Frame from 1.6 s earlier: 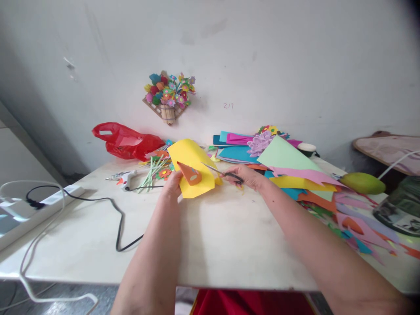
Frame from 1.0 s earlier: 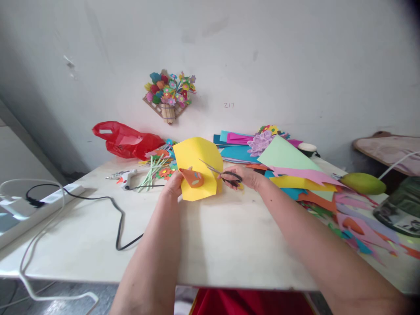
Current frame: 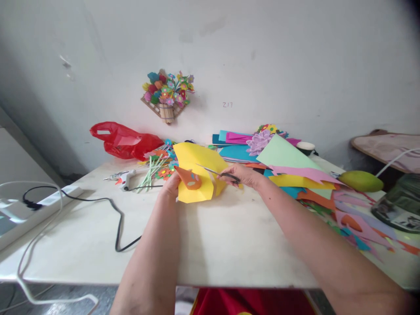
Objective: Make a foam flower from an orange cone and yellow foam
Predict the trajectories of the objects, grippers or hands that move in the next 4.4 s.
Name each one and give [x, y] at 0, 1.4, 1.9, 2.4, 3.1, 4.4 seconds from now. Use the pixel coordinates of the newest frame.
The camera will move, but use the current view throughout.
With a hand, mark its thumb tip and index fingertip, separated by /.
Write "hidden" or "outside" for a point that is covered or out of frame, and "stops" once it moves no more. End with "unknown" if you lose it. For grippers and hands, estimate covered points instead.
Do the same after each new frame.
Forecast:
orange cone with yellow foam brim: [191, 179] [191, 157] [197, 157] [195, 157] [193, 156] [196, 163]
yellow foam sheet: [202, 160] [223, 151] [228, 155] [231, 159] [230, 157] [240, 170]
black-handled scissors: [220, 174] [214, 169] [217, 169] [216, 169] [215, 169] [220, 171]
left hand: [190, 171]/[194, 169] [189, 163]/[188, 158] [195, 164]/[195, 159] [192, 165]/[192, 160] [188, 165]/[190, 160] [192, 167]/[194, 164]
right hand: [220, 179]/[222, 183] [210, 169]/[214, 177] [214, 165]/[213, 174] [212, 168]/[217, 177] [211, 171]/[212, 173] [215, 170]/[220, 179]

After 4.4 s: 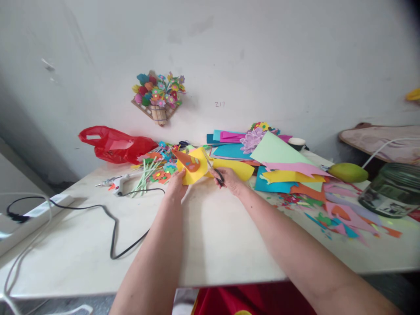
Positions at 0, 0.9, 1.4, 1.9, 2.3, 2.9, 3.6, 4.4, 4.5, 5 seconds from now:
orange cone with yellow foam brim: [191, 164] [188, 169] [190, 170] [192, 170] [191, 170] [192, 174] [192, 176] [177, 168] stops
black-handled scissors: [215, 171] [216, 173] [217, 175] [217, 174] [217, 174] [217, 176] [217, 176] [212, 180] [211, 182] [210, 191]
left hand: [187, 169]/[189, 166] [183, 170]/[182, 166] [186, 173]/[187, 169] [188, 173]/[189, 169] [186, 171]/[187, 168] [189, 171]/[190, 168] [190, 173]/[189, 170] [172, 167]/[173, 162] [170, 166]/[170, 161] [171, 165]/[170, 159]
right hand: [210, 170]/[215, 178] [211, 176]/[213, 175] [214, 174]/[218, 181] [212, 174]/[219, 181] [212, 175]/[217, 180] [213, 176]/[219, 182] [212, 178]/[220, 183] [208, 189]/[211, 183] [209, 191]/[210, 185] [215, 198]/[217, 196]

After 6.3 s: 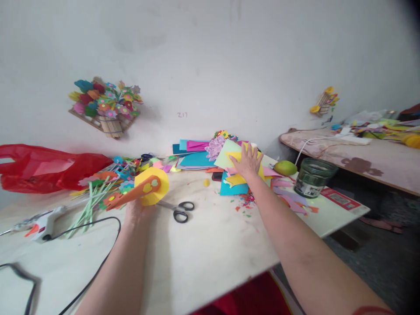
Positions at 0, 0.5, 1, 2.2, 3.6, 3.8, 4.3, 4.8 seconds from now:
orange cone with yellow foam brim: [150, 186] [156, 186] [170, 195] [189, 176] [146, 185] [153, 185] [165, 185] [166, 190]
black-handled scissors: [176, 208] [176, 208] [176, 208] [176, 208] [181, 198] [186, 190] [184, 178] [183, 179]
left hand: [139, 180]/[144, 175] [146, 183]/[149, 179] [156, 182]/[166, 185] [128, 195]/[126, 194] [145, 190]/[143, 187] [148, 189]/[147, 188] [158, 186]/[160, 182] [158, 185]/[161, 183]
right hand: [232, 156]/[242, 146] [215, 165]/[218, 162] [176, 184]/[182, 187] [195, 173]/[195, 171] [189, 202]/[184, 198] [184, 192]/[184, 190] [180, 185]/[183, 178] [182, 186]/[182, 178]

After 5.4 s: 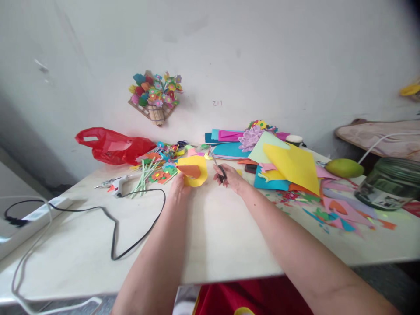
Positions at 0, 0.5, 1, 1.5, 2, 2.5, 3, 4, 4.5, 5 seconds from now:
right hand: [214, 166]/[216, 171] [209, 172]/[212, 177] [209, 172]/[212, 176] [209, 174]/[212, 177] [209, 174]/[212, 178] [208, 177]/[211, 177] [210, 178]/[211, 177] [212, 179]/[213, 179] stops

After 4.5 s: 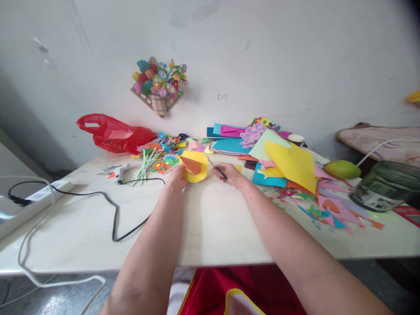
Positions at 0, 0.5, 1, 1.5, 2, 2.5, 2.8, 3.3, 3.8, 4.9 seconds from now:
orange cone with yellow foam brim: [194, 166] [193, 167] [196, 169] [194, 169] [194, 170] [199, 172] [200, 172] [200, 169] [202, 166] [197, 167]
black-handled scissors: [216, 169] [216, 169] [218, 170] [217, 169] [218, 170] [223, 161] [221, 160] [223, 159] [223, 159] [219, 168]
left hand: [191, 161]/[190, 159] [188, 162]/[188, 158] [192, 162]/[192, 160] [191, 163]/[191, 160] [190, 162]/[190, 160] [195, 163]/[196, 163] [195, 164]/[199, 163] [195, 162]/[198, 162] [196, 163]/[200, 158] [194, 163]/[195, 160]
right hand: [213, 171]/[213, 172] [214, 171]/[213, 173] [214, 171]/[216, 174] [214, 172]/[215, 174] [215, 173]/[216, 174] [217, 166]/[220, 163] [216, 167]/[218, 161] [217, 165]/[220, 160] [215, 164]/[219, 160] [214, 170]/[218, 173]

